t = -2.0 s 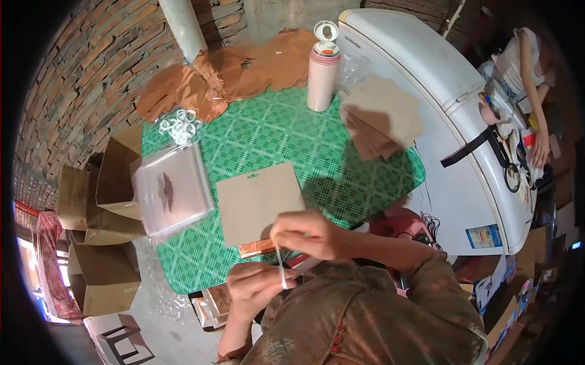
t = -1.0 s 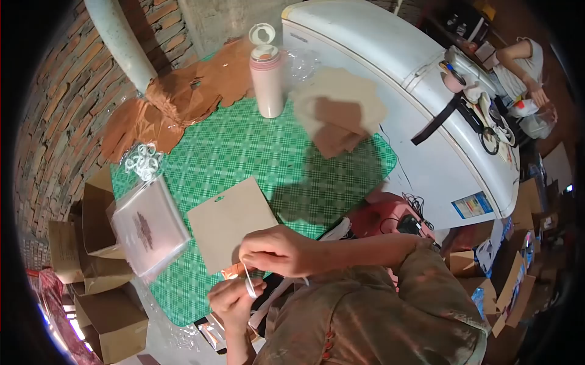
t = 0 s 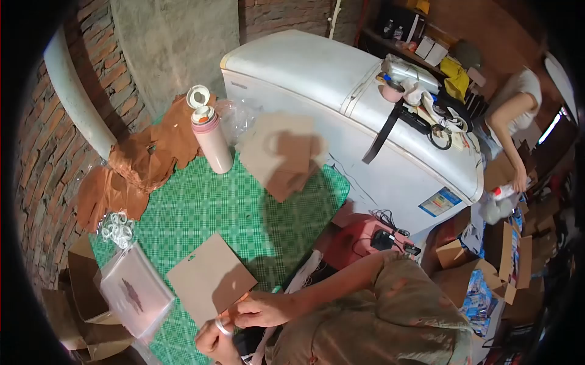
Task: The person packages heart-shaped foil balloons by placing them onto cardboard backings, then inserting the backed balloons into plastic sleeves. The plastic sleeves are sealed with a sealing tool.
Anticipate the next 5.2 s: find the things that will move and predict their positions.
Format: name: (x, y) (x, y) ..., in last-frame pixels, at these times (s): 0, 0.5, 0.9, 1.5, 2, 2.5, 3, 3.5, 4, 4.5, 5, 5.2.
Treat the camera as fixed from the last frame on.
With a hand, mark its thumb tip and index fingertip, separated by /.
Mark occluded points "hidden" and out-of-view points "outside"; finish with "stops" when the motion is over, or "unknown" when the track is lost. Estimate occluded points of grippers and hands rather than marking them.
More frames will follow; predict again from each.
white ribbon: (222, 327) (227, 313) (208, 310) (211, 305) (104, 238) hidden hidden hidden hidden hidden hidden hidden
pink flip-top thermos: (212, 141) (212, 141) (212, 141) (212, 141) (212, 141) (212, 141) (212, 141) (213, 140) (208, 139) (264, 100) (339, 43) (344, 40)
left hand: (222, 318)/(222, 316) (229, 320)/(226, 312) (203, 314)/(212, 312) (205, 309)/(200, 306) (118, 245)/(101, 235) (148, 263)/(146, 257) (146, 280)/(144, 276) (155, 297)/(152, 289) (158, 309)/(146, 294) (167, 312)/(139, 290) (176, 297)/(146, 271) (179, 292)/(150, 266)
right hand: (236, 325)/(243, 324) (237, 318)/(235, 315) (220, 296)/(216, 295) (217, 299)/(217, 304) (222, 260)/(219, 258) (388, 67)/(399, 67) (274, 63)/(272, 50) (213, 144)/(207, 105) (191, 135)/(198, 85) (248, 83)/(280, 18) (327, 23)/outside (332, 20)/outside

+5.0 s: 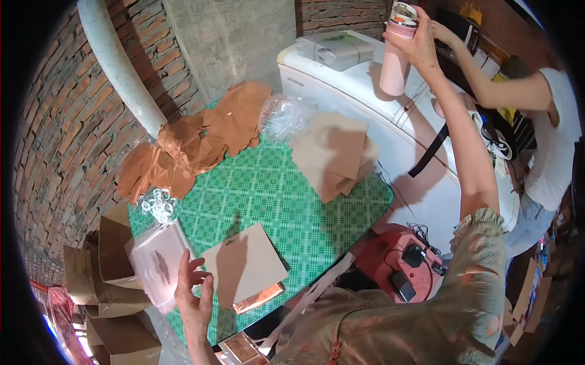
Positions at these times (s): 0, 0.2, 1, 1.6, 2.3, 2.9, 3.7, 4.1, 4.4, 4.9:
pink flip-top thermos: (398, 55) (402, 51) (404, 61) (410, 66) (411, 61) (414, 58) (409, 61) (410, 61) (416, 57) (488, 95)
left hand: (210, 277)/(186, 250) (213, 273)/(190, 246) (224, 264)/(210, 240) (221, 276)/(208, 253) (224, 281)/(212, 259) (227, 273)/(218, 254) (233, 265)/(225, 249) (237, 261)/(226, 244) (236, 266)/(228, 250) (232, 280)/(225, 265)
right hand: (387, 33)/(414, 5) (390, 29)/(416, 10) (393, 46)/(419, 25) (408, 38)/(411, 30) (399, 62)/(412, 52) (400, 58)/(413, 49) (409, 30)/(421, 29) (397, 49)/(428, 44) (402, 44)/(429, 40) (481, 101)/(492, 78)

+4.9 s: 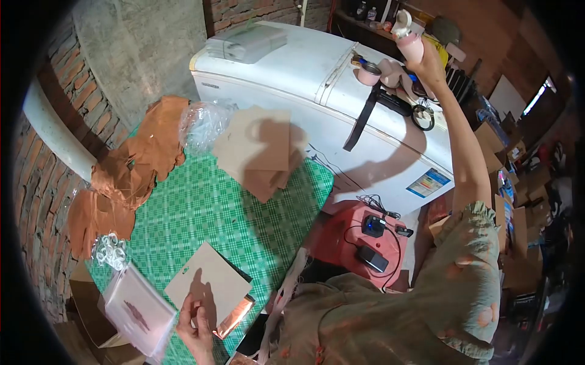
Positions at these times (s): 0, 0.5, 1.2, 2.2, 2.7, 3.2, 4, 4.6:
pink flip-top thermos: (414, 53) (411, 78) (412, 80) (409, 82) (409, 81) (410, 81) (393, 49) (309, 36)
left hand: (200, 308)/(188, 295) (201, 315)/(189, 302) (201, 316)/(190, 304) (202, 316)/(191, 305) (203, 315)/(192, 305) (203, 317)/(192, 307) (197, 319)/(187, 310) (185, 310)/(179, 303)
right hand: (407, 60)/(416, 36) (408, 86)/(409, 58) (406, 86)/(406, 57) (402, 88)/(402, 60) (403, 88)/(402, 61) (403, 89)/(401, 61) (379, 38)/(400, 29) (292, 27)/(317, 18)

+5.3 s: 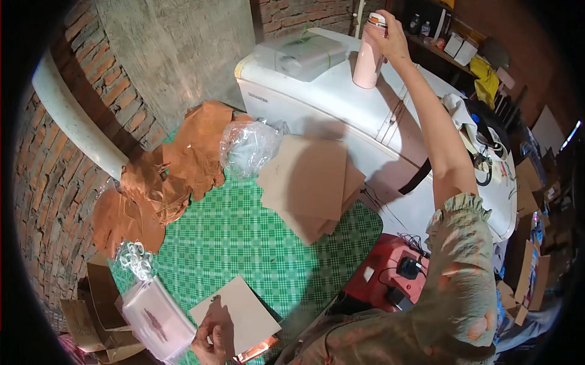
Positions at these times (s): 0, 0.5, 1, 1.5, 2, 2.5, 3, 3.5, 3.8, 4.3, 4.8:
pink thermos cup: (435, 113) (435, 113) (435, 113) (435, 113) (435, 113) (435, 113) (435, 113) (435, 113) (436, 113) (430, 109) (416, 110)
blue key fob: hidden (479, 120) (477, 96) (473, 73) (393, 86) stops
keys with blue tag: (424, 91) (424, 91) (424, 91) (424, 91) (421, 88) (404, 80) (400, 76) stops
left hand: (217, 327)/(211, 319) (221, 326)/(217, 318) (235, 333)/(229, 324) (235, 337)/(230, 328) (232, 334)/(225, 325) (234, 320)/(227, 311) (237, 333)/(229, 321) (231, 347)/(220, 336) (231, 350)/(221, 339) (228, 348)/(218, 337) (226, 347)/(216, 337)
right hand: (365, 28)/(379, 10) (374, 30)/(388, 13) (474, 119)/(473, 114) (466, 73)/(468, 71) (415, 88)/(422, 82) (402, 80)/(408, 80) (455, 104)/(449, 97) (466, 134)/(461, 125) (437, 117)/(449, 94) (425, 115)/(433, 98) (413, 118)/(422, 97)

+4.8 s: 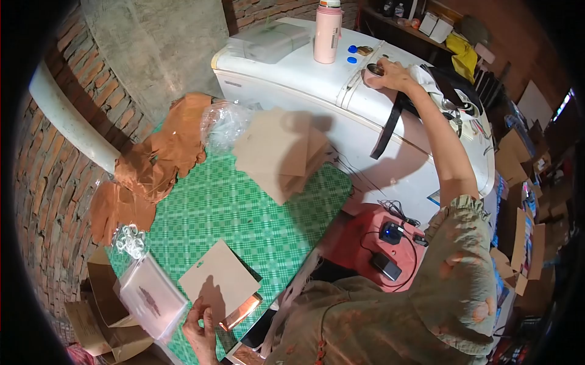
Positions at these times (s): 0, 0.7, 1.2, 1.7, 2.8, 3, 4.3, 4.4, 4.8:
cardboard backing with hang slot: (219, 281) (219, 281) (219, 281) (219, 281) (216, 279) (212, 270) (201, 252) stops
folded copper foil balloon: (241, 311) (241, 311) (241, 311) (241, 311) (238, 310) (235, 307) (228, 299) stops
left hand: (209, 308)/(201, 300) (207, 312)/(200, 303) (195, 317)/(187, 308) (202, 318)/(187, 306) (248, 327)/(235, 318) (251, 323)/(233, 314) (233, 306)/(214, 295) (230, 306)/(211, 295) (223, 305)/(204, 295)
right hand: (370, 83)/(380, 65) (402, 109)/(409, 89) (322, 68)/(322, 54) (317, 61)/(314, 47) (255, 284)/(232, 286) (248, 277)/(226, 277) (231, 264)/(212, 256) (241, 274)/(219, 265) (260, 290)/(236, 276)

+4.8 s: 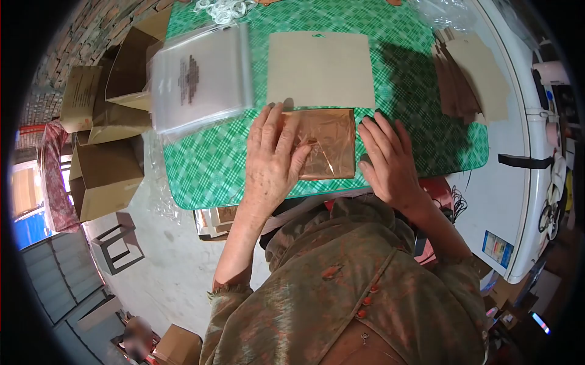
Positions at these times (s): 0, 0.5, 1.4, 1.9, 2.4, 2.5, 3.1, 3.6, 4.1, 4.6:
left hand: (307, 147)/(296, 116) (320, 145)/(308, 113) (328, 154)/(322, 117) (335, 167)/(335, 127) (335, 169)/(339, 132) (336, 167)/(339, 131) (336, 168)/(338, 129) (340, 175)/(346, 137) (344, 177)/(353, 141) (344, 177)/(351, 141)
right hand: (363, 167)/(363, 130) (360, 163)/(358, 124) (360, 160)/(354, 128) (360, 159)/(351, 127) (360, 157)/(350, 125) (360, 157)/(350, 126) (364, 160)/(353, 131) (362, 165)/(355, 136) (364, 157)/(355, 133) (359, 145)/(352, 118)

